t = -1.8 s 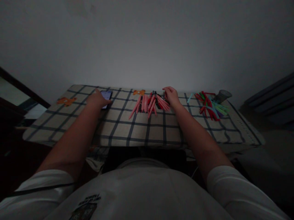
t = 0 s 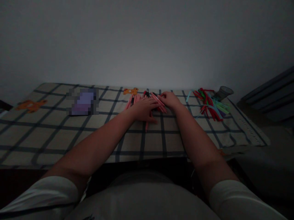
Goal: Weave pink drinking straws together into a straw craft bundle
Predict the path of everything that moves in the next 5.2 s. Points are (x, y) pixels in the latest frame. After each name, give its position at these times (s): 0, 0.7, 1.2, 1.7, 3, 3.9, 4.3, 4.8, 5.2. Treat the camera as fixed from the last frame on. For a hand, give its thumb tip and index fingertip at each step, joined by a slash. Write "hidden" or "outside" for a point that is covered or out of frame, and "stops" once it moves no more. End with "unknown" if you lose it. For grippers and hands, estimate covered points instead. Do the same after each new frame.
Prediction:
right hand: (158, 97)/(159, 98) (157, 99)/(159, 103) (158, 95)/(159, 100) (150, 84)/(154, 89) (153, 83)/(159, 97) (151, 84)/(158, 97) (150, 86)/(157, 97) (151, 89)/(156, 96) (151, 87)/(157, 96)

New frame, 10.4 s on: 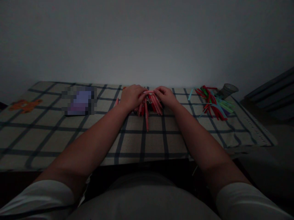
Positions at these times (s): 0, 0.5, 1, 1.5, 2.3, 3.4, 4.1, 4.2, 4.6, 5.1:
pink straw tube: (151, 92) (152, 91) (152, 93) (153, 91) (153, 92) (156, 92) (163, 88) (164, 88) (164, 89) (168, 95)
right hand: (152, 90)/(155, 94) (152, 92)/(154, 91) (151, 89)/(157, 96) (152, 93)/(154, 92) (151, 93)/(153, 95) (153, 94)/(152, 94) (158, 89)/(158, 87) (158, 88)/(158, 87) (160, 89)/(160, 91) (165, 96)/(166, 98)

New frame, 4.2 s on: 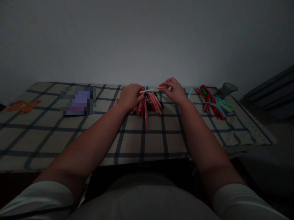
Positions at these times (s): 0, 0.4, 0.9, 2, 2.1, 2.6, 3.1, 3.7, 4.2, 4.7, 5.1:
pink straw tube: (163, 87) (164, 88) (167, 95) (157, 96) (157, 96) hidden hidden hidden (169, 96) (168, 99) (168, 99)
thin white stick: (150, 90) (148, 90) (149, 91) (149, 95) (149, 94) (152, 95) (153, 95) (154, 93) (160, 92) (164, 98) (165, 98)
right hand: (158, 88)/(158, 87) (159, 89)/(160, 90) (164, 96)/(166, 98) (150, 97)/(148, 97) (150, 96)/(148, 98) (149, 98)/(149, 97) (151, 97)/(150, 97) (157, 95)/(156, 96) (166, 95)/(165, 95) (171, 102)/(170, 103) (171, 102)/(170, 103)

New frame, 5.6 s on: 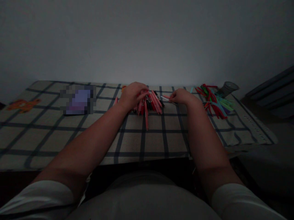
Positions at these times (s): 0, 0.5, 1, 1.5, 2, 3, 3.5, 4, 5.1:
thin white stick: (165, 98) (165, 97) (162, 94) (156, 91) (153, 93) (152, 93) (151, 90) stops
right hand: (170, 101)/(170, 102) (171, 101)/(171, 102) (168, 97)/(168, 98) (161, 95)/(161, 95) (157, 96)/(158, 97) (149, 95)/(147, 96) (153, 91)/(151, 89) (153, 93)/(153, 94) (163, 88)/(161, 88)

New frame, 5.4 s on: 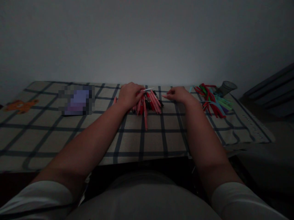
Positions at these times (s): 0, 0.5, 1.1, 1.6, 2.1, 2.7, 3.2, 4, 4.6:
pink straw tube: (167, 97) (168, 93) (165, 89) (163, 90) (158, 90) (156, 92) (157, 91) (165, 97) hidden
thin white stick: (147, 89) (147, 90) (148, 89) (147, 88) (145, 88) (146, 92) (147, 93) (146, 92) (149, 96)
left hand: (143, 91)/(144, 91) (142, 91)/(144, 91) (143, 91)/(144, 90) (143, 91)/(145, 89) (145, 95)/(144, 91) (146, 95)/(145, 94) (145, 95)/(145, 96) (144, 94)/(143, 95) (146, 97)/(147, 96)
right hand: (164, 97)/(167, 98) (165, 93)/(168, 96) (158, 89)/(162, 91) (160, 91)/(160, 92) (153, 91)/(153, 92) (149, 93)/(150, 93) (150, 93)/(153, 93) (163, 98)/(166, 99) (149, 99)/(148, 96)

